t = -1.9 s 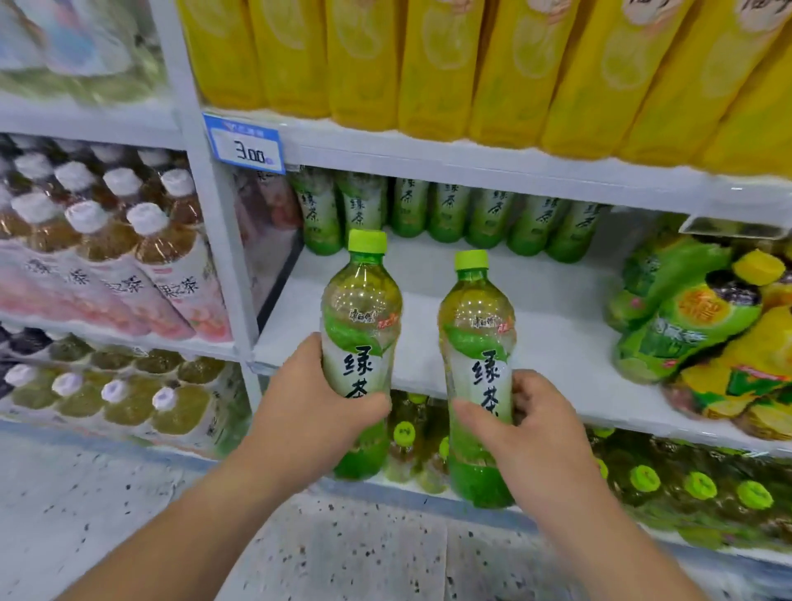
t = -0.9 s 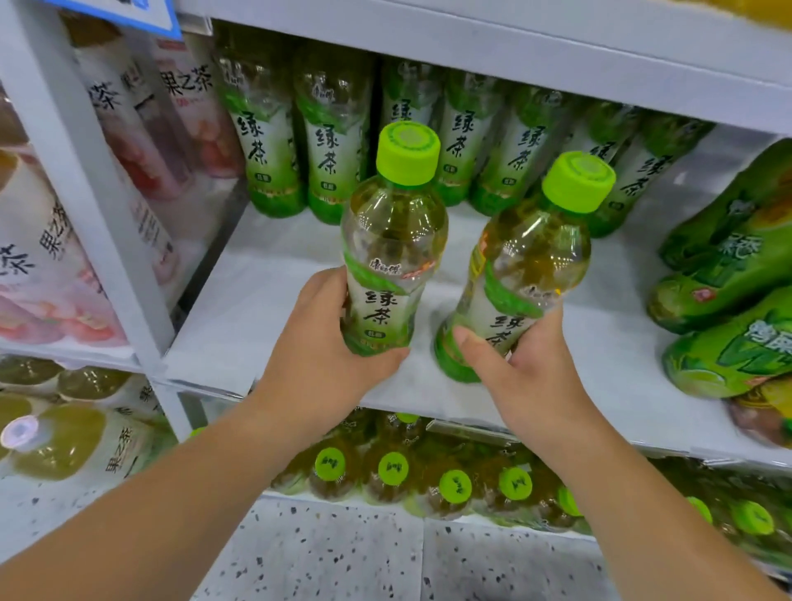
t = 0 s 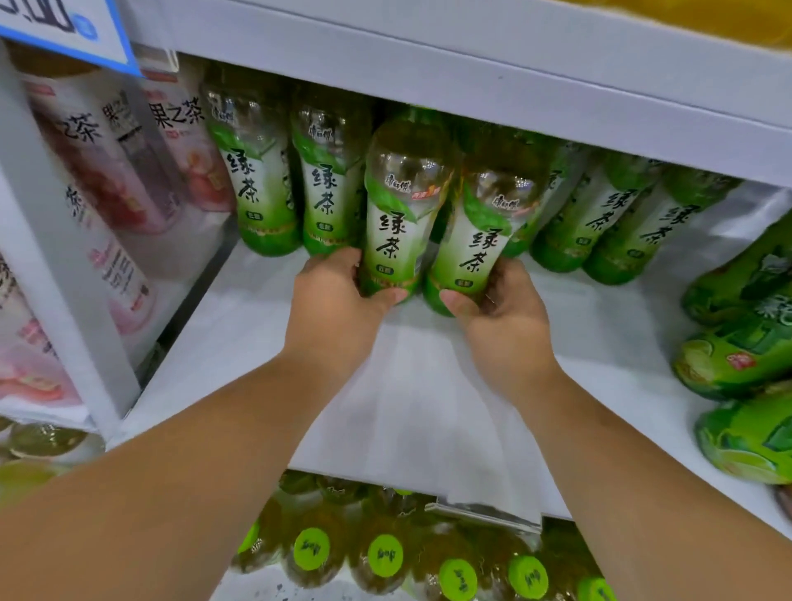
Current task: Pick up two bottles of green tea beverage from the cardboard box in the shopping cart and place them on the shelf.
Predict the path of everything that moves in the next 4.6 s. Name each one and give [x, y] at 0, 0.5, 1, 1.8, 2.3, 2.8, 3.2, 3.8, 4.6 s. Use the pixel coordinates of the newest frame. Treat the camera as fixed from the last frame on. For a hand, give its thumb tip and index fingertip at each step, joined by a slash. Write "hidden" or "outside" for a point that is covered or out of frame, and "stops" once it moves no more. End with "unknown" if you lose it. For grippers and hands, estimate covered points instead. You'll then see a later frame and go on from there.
green tea bottle: [400, 211] [399, 194] [400, 194] [397, 217] stops
green tea bottle: [483, 226] [474, 208] [473, 206] [463, 228] stops
left hand: [402, 288]/[378, 268] [409, 261]/[371, 262] [399, 266]/[374, 255] [380, 257]/[349, 256] [302, 411]/[297, 418] unknown
right hand: [442, 293]/[468, 259] [438, 271]/[458, 247] [438, 267]/[455, 249] [452, 265]/[461, 259] [455, 417]/[468, 391] unknown

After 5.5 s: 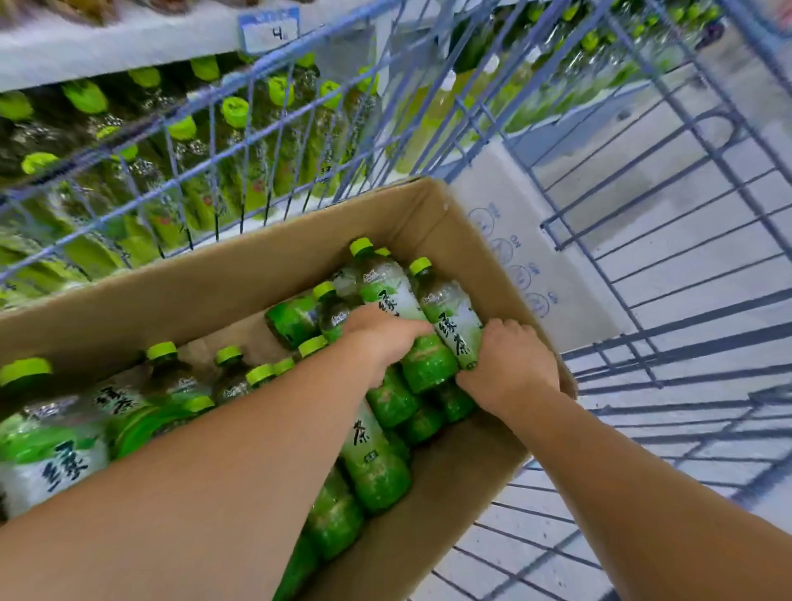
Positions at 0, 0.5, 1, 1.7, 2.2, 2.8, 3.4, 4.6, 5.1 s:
green tea bottle: [400, 313] [359, 338] [55, 484] hidden hidden hidden hidden hidden hidden
green tea bottle: [450, 316] [462, 338] [494, 437] hidden hidden hidden hidden outside outside
left hand: [437, 319]/[397, 331] [389, 377]/[370, 362] outside/[83, 520] unknown
right hand: [457, 373]/[485, 340] [450, 392]/[455, 379] outside/[462, 477] unknown

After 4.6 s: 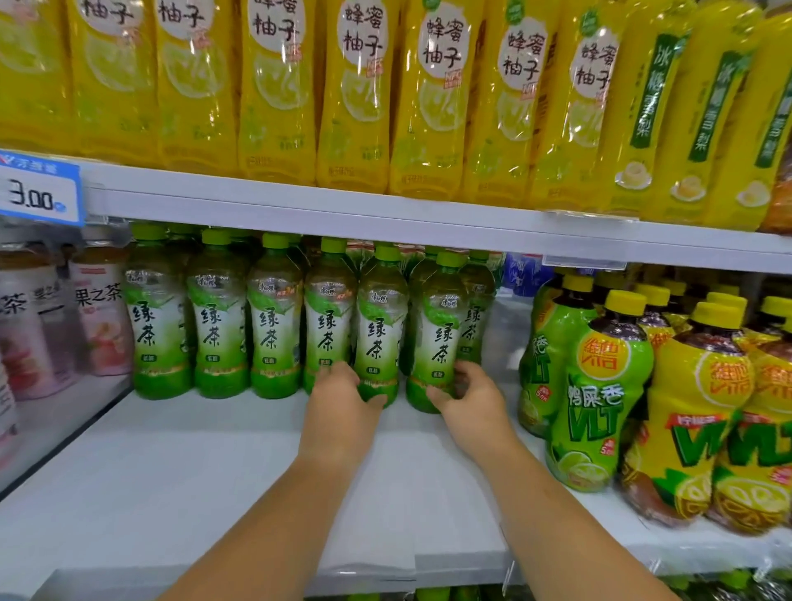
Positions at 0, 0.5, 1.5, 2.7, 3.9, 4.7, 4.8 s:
green tea bottle: [379, 327] [380, 324] [378, 359] stops
green tea bottle: [437, 332] [430, 327] [429, 354] stops
left hand: [381, 395]/[358, 386] [384, 387]/[362, 382] [394, 413]/[369, 415] unknown
right hand: [427, 388]/[443, 367] [423, 379]/[428, 372] [444, 425]/[448, 421] unknown

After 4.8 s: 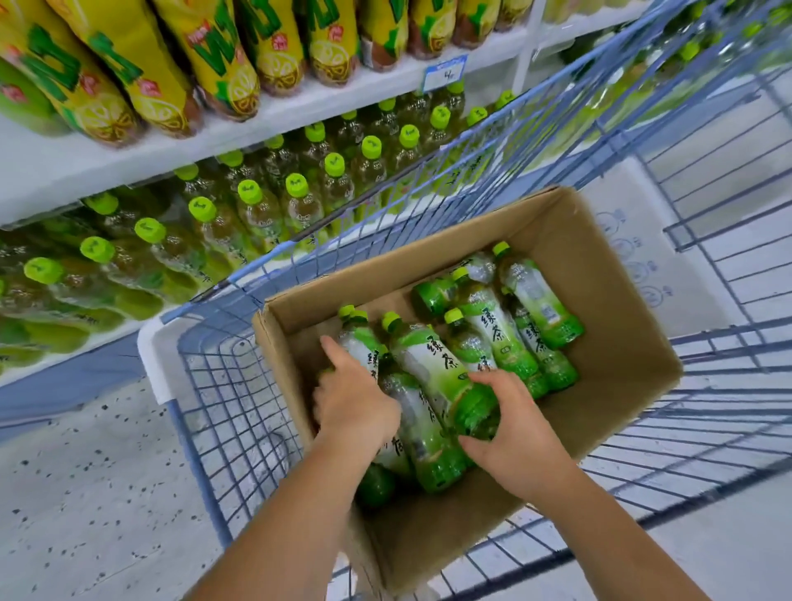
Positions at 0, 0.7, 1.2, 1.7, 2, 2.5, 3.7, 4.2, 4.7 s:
green tea bottle: [361, 359] [360, 396] [364, 431] [218, 580] outside hidden outside outside outside
green tea bottle: [438, 372] [419, 398] [454, 439] [410, 600] outside hidden outside outside outside
left hand: [378, 411]/[317, 335] [380, 402]/[343, 385] [400, 450]/[373, 436] outside/[241, 556] outside unknown
right hand: [454, 439]/[462, 376] [416, 430]/[438, 407] [434, 476]/[438, 431] [373, 579]/[393, 524] outside unknown

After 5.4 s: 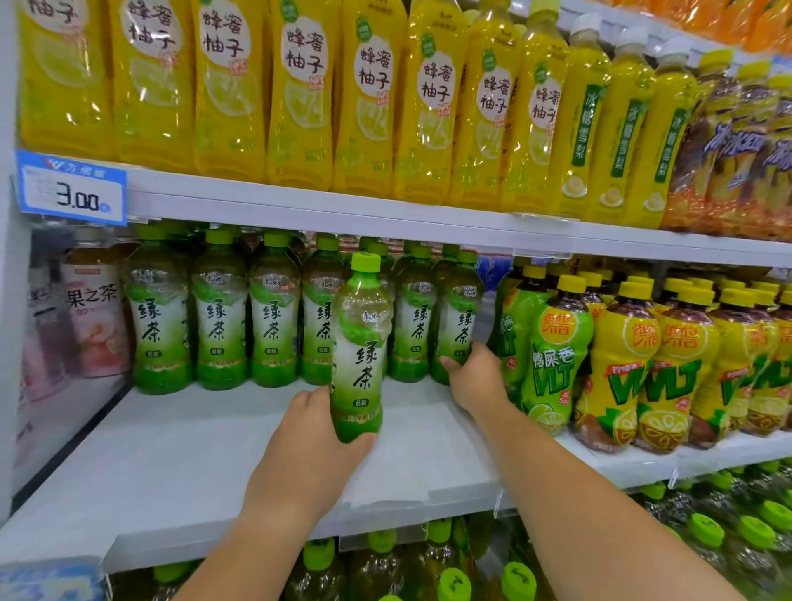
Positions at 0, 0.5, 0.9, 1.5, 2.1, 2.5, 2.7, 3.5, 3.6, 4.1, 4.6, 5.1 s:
green tea bottle: [359, 349] [360, 349] [358, 345] [196, 336] [139, 321] [132, 319] [129, 318] [136, 329] stops
left hand: [376, 421]/[352, 396] [376, 420]/[354, 397] [373, 426]/[357, 401] [212, 426]/[192, 401] [157, 405]/[134, 396] [146, 406]/[127, 398] [150, 402]/[134, 396] [215, 414]/[209, 416] [240, 419]/[238, 427] [484, 409]/[447, 461] unknown
right hand: [444, 357]/[460, 351] [445, 354]/[457, 347] [362, 390]/[368, 354] [194, 396]/[201, 374] [137, 383]/[151, 374] [127, 377]/[148, 373] [150, 373]/[169, 366] [346, 401]/[346, 406] [358, 416]/[358, 421] [692, 481]/[640, 497] unknown

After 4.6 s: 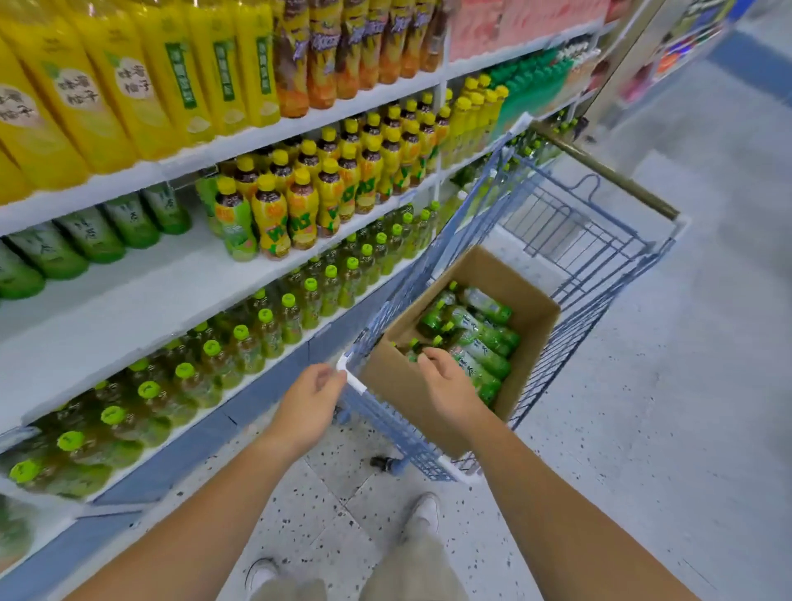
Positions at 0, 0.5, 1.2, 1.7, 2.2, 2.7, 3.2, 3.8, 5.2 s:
green tea bottle: hidden [463, 379] [463, 379] [460, 378] [474, 382] [485, 364] [463, 317] [256, 346] outside
green tea bottle: hidden [488, 343] [488, 343] [485, 345] [497, 344] [508, 337] [511, 301] [339, 321] [93, 293]
left hand: [343, 365]/[336, 362] [483, 343]/[471, 351] [484, 377]/[465, 383] [480, 373]/[452, 376] [493, 370]/[465, 385] [500, 358]/[489, 362] [480, 326]/[469, 317] [279, 349]/[261, 341] [51, 343]/outside
right hand: [421, 354]/[423, 347] [522, 341]/[518, 341] [499, 348]/[508, 347] [487, 357]/[501, 356] [491, 354]/[500, 356] [501, 345]/[505, 346] [499, 314]/[496, 316] [333, 340]/[340, 337] [93, 334]/[88, 308]

